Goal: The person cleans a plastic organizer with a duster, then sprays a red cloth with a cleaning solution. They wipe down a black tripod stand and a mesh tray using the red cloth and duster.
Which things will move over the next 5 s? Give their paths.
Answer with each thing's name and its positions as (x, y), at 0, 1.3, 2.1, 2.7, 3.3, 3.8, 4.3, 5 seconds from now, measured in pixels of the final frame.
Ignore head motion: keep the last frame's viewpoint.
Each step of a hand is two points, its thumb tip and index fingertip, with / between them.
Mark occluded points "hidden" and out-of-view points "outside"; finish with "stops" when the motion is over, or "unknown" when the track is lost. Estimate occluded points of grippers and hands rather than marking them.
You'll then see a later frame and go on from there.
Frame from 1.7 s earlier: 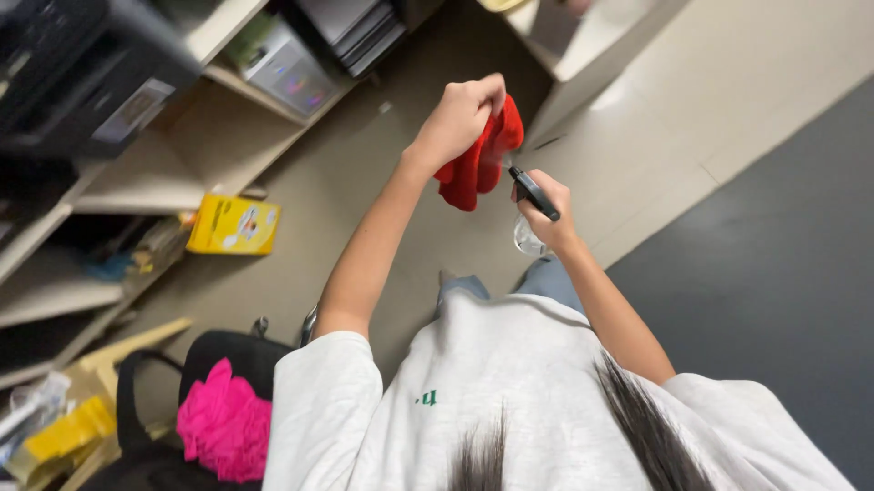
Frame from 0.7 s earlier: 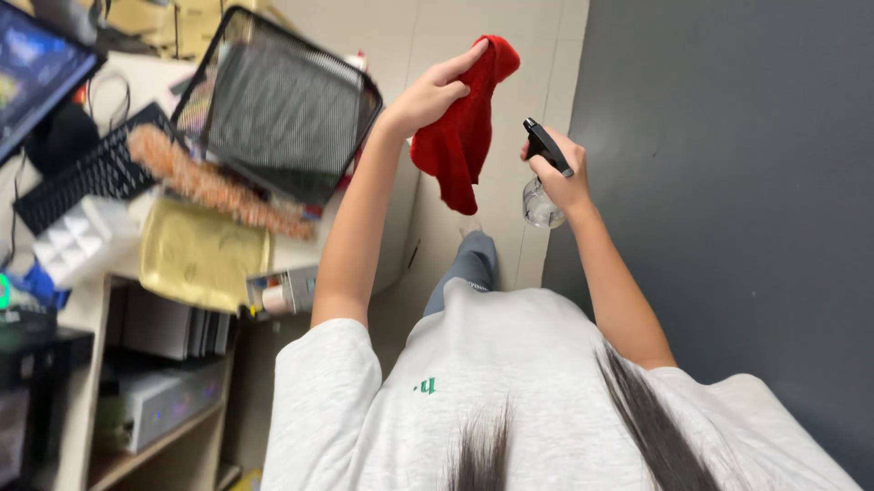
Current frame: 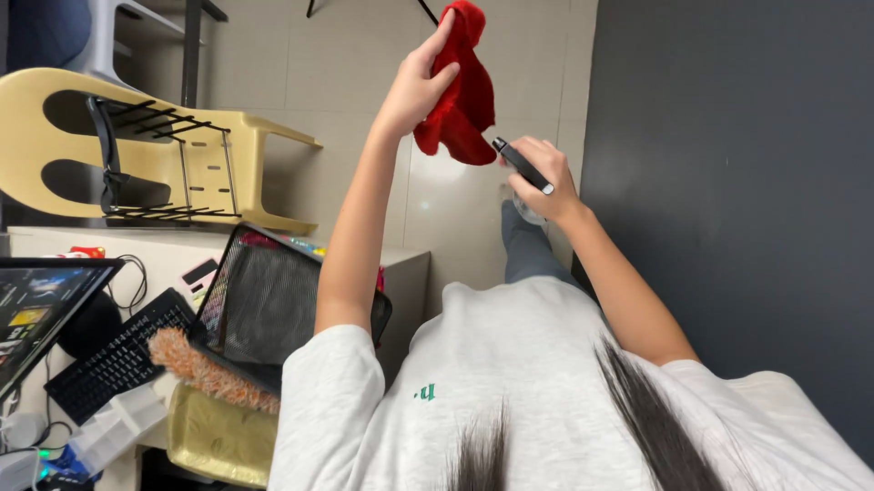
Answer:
red cloth: (462, 98) (193, 90) (213, 197) (193, 185) (177, 173) (90, 84) (90, 22) (119, 49)
clear spray bottle with black nozzle: (526, 181) (258, 57) (138, 182) (158, 267) (167, 268) stops
black wire tray rack with strap: (161, 161) (161, 161) (161, 161) (161, 161) (161, 161) (161, 161) (157, 169) (193, 190)
left hand: (454, 68)/(450, 9) (158, 75)/(141, 58) (202, 206)/(203, 208) (181, 193)/(190, 199) (155, 190)/(170, 188) (61, 109)/(80, 109) (103, 84)/(109, 86) (124, 109)/(137, 127)
right hand: (511, 174)/(510, 165) (234, 64)/(227, 67) (130, 180)/(116, 195) (164, 275)/(117, 280) (172, 160)/(180, 177) (98, 65)/(98, 65) (76, 18)/(89, 41) (100, 23)/(107, 39)

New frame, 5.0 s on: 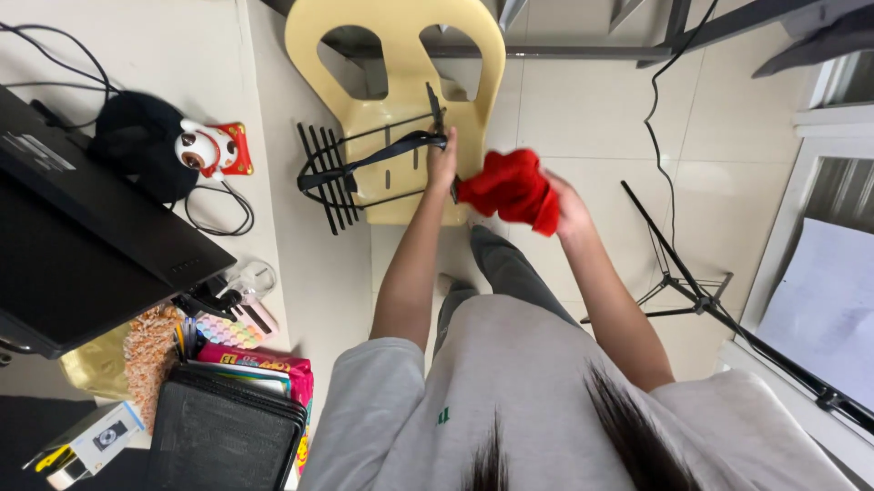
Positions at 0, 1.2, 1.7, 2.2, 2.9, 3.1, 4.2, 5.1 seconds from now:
red cloth: (512, 190) (489, 209) (501, 201) (490, 121) (422, 225) (438, 218) (435, 210) (486, 249)
black wire tray rack with strap: (380, 164) (379, 194) (407, 206) (420, 198) (414, 153) (401, 155) (419, 194) (433, 208)
left hand: (456, 130)/(441, 122) (448, 200)/(444, 187) (410, 206)/(428, 201) (356, 286)/(397, 225) (329, 248)/(351, 193) (316, 251)/(355, 191) (367, 248)/(396, 213) (353, 280)/(389, 230)
right hand: (544, 169)/(528, 165) (514, 186)/(500, 180) (499, 215)/(486, 191) (495, 106)/(492, 51) (385, 291)/(342, 280) (433, 277)/(417, 270) (433, 245)/(410, 223) (473, 255)/(450, 220)

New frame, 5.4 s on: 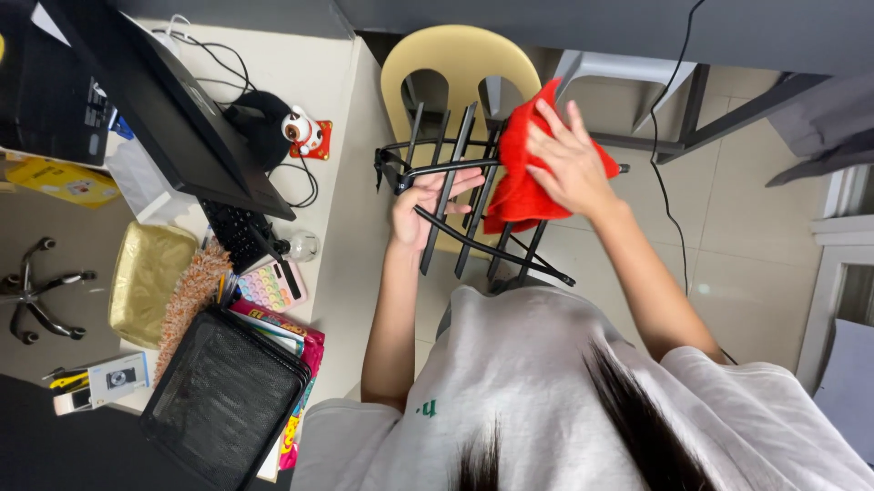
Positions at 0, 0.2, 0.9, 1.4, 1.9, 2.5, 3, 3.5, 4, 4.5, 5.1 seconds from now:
red cloth: (533, 166) (518, 134) (518, 148) (520, 176) (529, 174) (538, 179) (611, 169) (500, 177) (516, 225) (571, 209) (465, 159)
black wire tray rack with strap: (481, 194) (491, 198) (487, 167) (457, 137) (476, 131) (498, 130) (455, 157) (441, 193) (449, 178) (432, 154) (434, 211)
left hand: (428, 186)/(464, 163) (439, 178)/(467, 158) (431, 139)/(473, 133) (351, 122)/(413, 103) (382, 124)/(439, 108) (412, 132)/(465, 118) (395, 141)/(433, 123) (417, 167)/(458, 169) (372, 118)/(394, 112) (448, 147)/(458, 154) (439, 178)/(441, 187)
right hand: (530, 169)/(523, 139) (478, 171)/(462, 141) (486, 195)/(462, 158) (530, 222)/(501, 188) (488, 245)/(456, 213) (479, 240)/(452, 208) (686, 145)/(653, 119) (479, 140)/(475, 134) (476, 214)/(482, 206) (630, 196)/(626, 166) (441, 166)/(425, 144)

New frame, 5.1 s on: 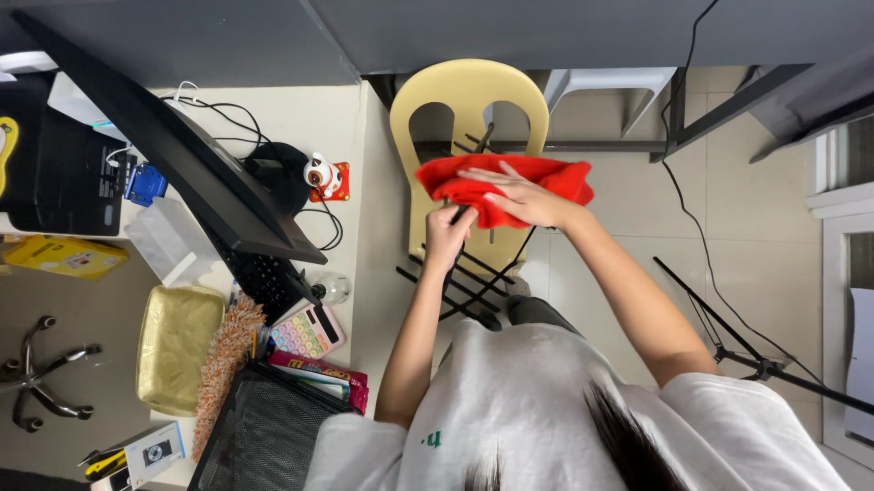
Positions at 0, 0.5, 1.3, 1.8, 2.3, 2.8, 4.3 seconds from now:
red cloth: (505, 185) (522, 204) (640, 159) (543, 194) (570, 190) (579, 175) (555, 162)
black wire tray rack with strap: (471, 239) (451, 230) (481, 202) (490, 179) (507, 228) (499, 196) (535, 215)
left hand: (473, 207)/(475, 215) (468, 203)/(469, 204) (448, 234)/(448, 196) (464, 240)/(459, 204) (475, 269)/(486, 222) (475, 243)/(480, 200) (497, 256)/(511, 210)
right hand: (485, 196)/(461, 177) (504, 207)/(493, 195) (694, 153)/(660, 122) (486, 227)/(463, 202) (550, 150)/(541, 119) (573, 224)/(548, 198) (528, 200)/(510, 179)

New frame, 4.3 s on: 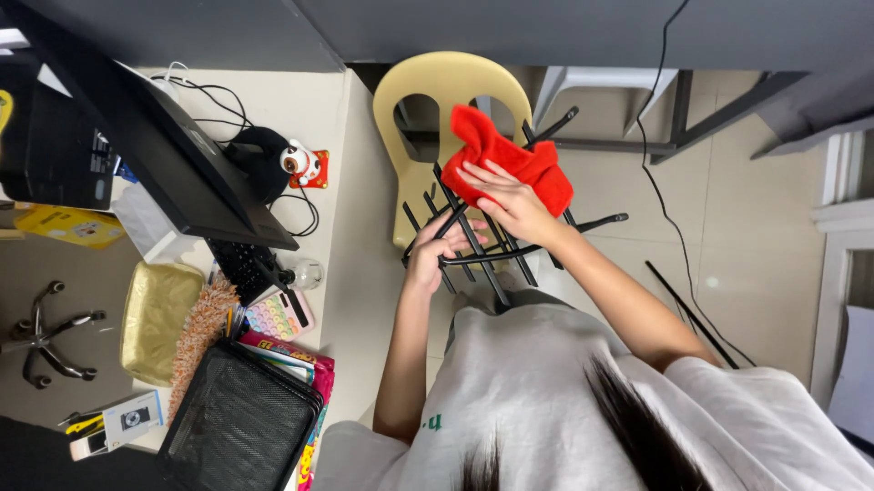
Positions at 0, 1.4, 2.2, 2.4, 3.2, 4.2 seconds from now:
red cloth: (508, 166) (521, 183) (545, 192) (530, 203) (550, 149) (457, 265)
black wire tray rack with strap: (492, 218) (478, 198) (476, 177) (478, 171) (479, 218) (468, 178)
left hand: (450, 257)/(471, 211) (423, 242)/(442, 194) (438, 215)/(452, 177) (439, 215)/(453, 173) (459, 214)/(475, 195) (421, 208)/(377, 207)
right hand: (480, 203)/(464, 180) (521, 211)/(496, 190) (548, 224)/(518, 204) (507, 269)/(482, 249) (553, 135)/(547, 149) (456, 247)/(462, 239)

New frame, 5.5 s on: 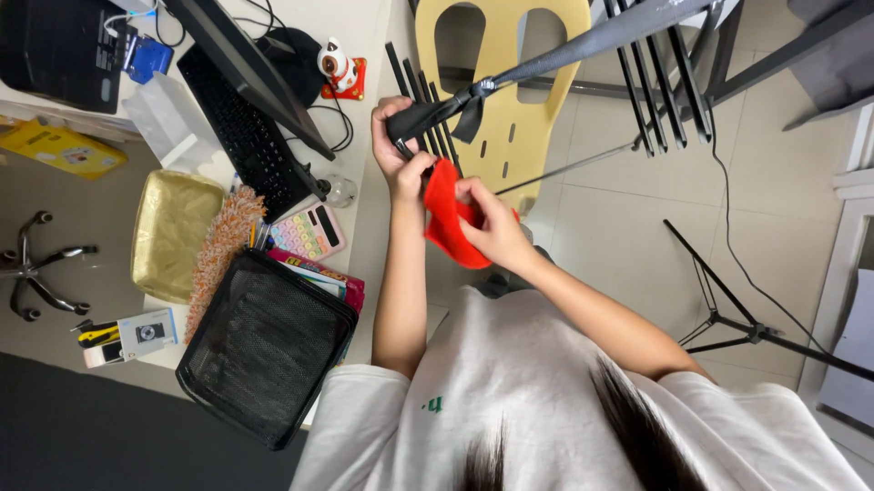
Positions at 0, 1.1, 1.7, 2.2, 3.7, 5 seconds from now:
red cloth: (453, 215) (575, 151) (530, 172) (456, 224) (476, 152) (491, 148)
black wire tray rack with strap: (546, 102) (506, 104) (517, 114) (529, 133) (595, 183) (600, 171)
left hand: (422, 156)/(398, 112) (436, 139)/(402, 115) (434, 145)/(401, 120) (418, 153)/(384, 122) (458, 202)/(434, 166) (444, 208)/(417, 173)
right hand: (452, 219)/(451, 195) (607, 137)/(565, 106) (541, 156)/(539, 153) (459, 249)/(454, 238) (453, 111)/(449, 99) (457, 113)/(452, 98)

